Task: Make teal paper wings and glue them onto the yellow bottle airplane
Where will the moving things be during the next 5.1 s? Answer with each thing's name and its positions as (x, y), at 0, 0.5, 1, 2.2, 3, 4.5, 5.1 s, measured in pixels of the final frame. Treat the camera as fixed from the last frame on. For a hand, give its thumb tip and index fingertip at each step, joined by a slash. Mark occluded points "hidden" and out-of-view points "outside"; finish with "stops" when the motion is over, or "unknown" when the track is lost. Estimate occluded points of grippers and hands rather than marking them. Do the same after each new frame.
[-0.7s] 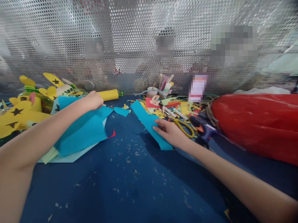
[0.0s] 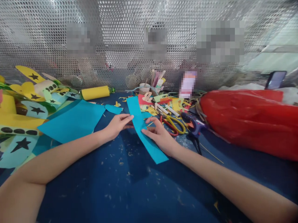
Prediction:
teal paper strip: (143, 131) (134, 131) (136, 121) (142, 128) stops
left hand: (136, 116)/(137, 119) (131, 113)/(132, 119) (134, 119)/(135, 121) (141, 126)/(138, 134) (136, 121)/(136, 126) stops
right hand: (142, 128)/(146, 124) (139, 140)/(134, 136) (143, 129)/(148, 131) (144, 127)/(145, 128) (143, 129)/(145, 132) stops

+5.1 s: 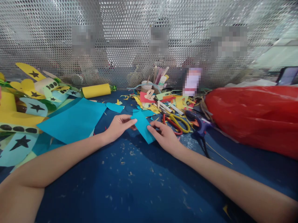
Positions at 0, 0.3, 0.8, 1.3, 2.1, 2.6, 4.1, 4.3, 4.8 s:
teal paper strip: (144, 127) (144, 127) (141, 124) (140, 122) (139, 119) stops
left hand: (139, 120)/(138, 123) (139, 119)/(139, 124) (135, 116)/(137, 119) (133, 114)/(134, 117) (132, 112)/(133, 116) (130, 111)/(128, 118) (130, 110)/(130, 114) stops
right hand: (147, 126)/(149, 131) (146, 126)/(148, 130) (146, 126)/(149, 129) (147, 126)/(150, 129) (148, 122)/(151, 124) (149, 122)/(151, 124) (146, 125)/(148, 133) (146, 126)/(147, 133) (149, 122)/(151, 128)

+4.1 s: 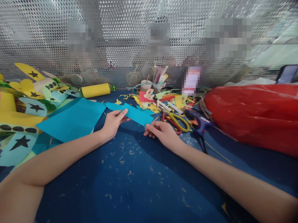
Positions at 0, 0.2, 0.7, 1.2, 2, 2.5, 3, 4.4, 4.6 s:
teal paper strip: (138, 116) (138, 116) (139, 117) (139, 117) (141, 118) (140, 120) (141, 122) (143, 119) (143, 119)
left hand: (129, 109)/(129, 114) (129, 109)/(129, 114) (129, 109)/(130, 114) (129, 110)/(130, 114) (133, 113)/(131, 112) (130, 113)/(131, 116) (137, 119)/(135, 116) stops
right hand: (145, 124)/(147, 132) (145, 125)/(146, 132) (148, 121)/(150, 127) (150, 119)/(150, 126) (150, 118)/(150, 122) (151, 117)/(153, 125) (153, 116)/(153, 122) (156, 114)/(158, 119) (157, 115)/(159, 120)

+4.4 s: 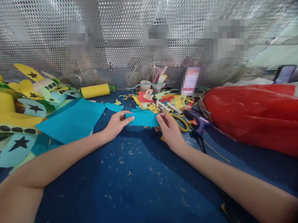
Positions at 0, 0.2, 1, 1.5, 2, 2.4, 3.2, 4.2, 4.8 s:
red and yellow scissors: (177, 120) (177, 120) (177, 120) (177, 120) (177, 120) (177, 120) (168, 114) (166, 129) (164, 132)
teal paper strip: (142, 120) (143, 120) (139, 126) (136, 124) (137, 128) (139, 128) (131, 121) (126, 112) (128, 117)
left hand: (135, 117)/(133, 114) (135, 118)/(133, 114) (137, 119)/(135, 119) (130, 117)/(133, 111) (137, 122)/(143, 114) (140, 132)/(146, 121) (135, 121)/(140, 104) (131, 117)/(135, 94) (133, 122)/(139, 100)
right hand: (156, 114)/(157, 119) (156, 115)/(158, 121) (143, 128)/(143, 118) (143, 130)/(145, 126) (148, 124)/(155, 112) (158, 115)/(158, 110) (165, 112)/(171, 119) (154, 127)/(165, 139) (149, 131)/(164, 142)

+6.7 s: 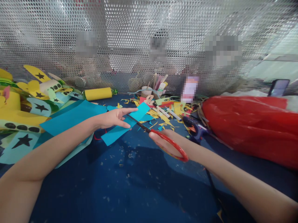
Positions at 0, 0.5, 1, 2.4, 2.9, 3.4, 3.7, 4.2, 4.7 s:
red and yellow scissors: (159, 137) (168, 126) (176, 133) stops
teal paper strip: (127, 123) (115, 130) (117, 140) (130, 134) (130, 134) (134, 135) (138, 130) (142, 128) (143, 133)
short teal paper piece: hidden (135, 111) (151, 121) (159, 119) (166, 107) (168, 109) stops
left hand: (131, 128)/(141, 109) (130, 126)/(136, 108) (133, 139)/(149, 122) (138, 124)/(137, 123) (137, 123)/(135, 119) (138, 122)/(135, 122) (140, 126)/(138, 129) (141, 126)/(142, 134) (142, 135)/(142, 138)
right hand: (146, 133)/(161, 145) (155, 123)/(169, 134) (158, 120)/(160, 111) (170, 112)/(166, 111) (167, 113)/(167, 111) (147, 136)/(143, 126) (142, 141)/(141, 140) (144, 132)/(150, 137) (147, 129)/(147, 128)

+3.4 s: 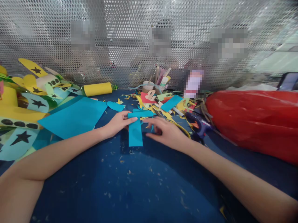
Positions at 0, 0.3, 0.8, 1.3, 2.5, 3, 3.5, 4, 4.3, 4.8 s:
teal paper strip: (135, 131) (139, 127) (143, 125) (145, 129) stops
left hand: (139, 118)/(136, 118) (142, 122)/(139, 125) (143, 122)/(144, 130) (143, 131)/(143, 134) (143, 133)/(139, 137) (143, 132)/(138, 138) (143, 133)/(140, 138) (143, 132)/(138, 138) (143, 133)/(139, 138) (147, 139)/(146, 136)
right hand: (149, 132)/(144, 122) (143, 138)/(142, 137) (146, 128)/(152, 133) (148, 125)/(149, 124) (147, 126)/(150, 128) stops

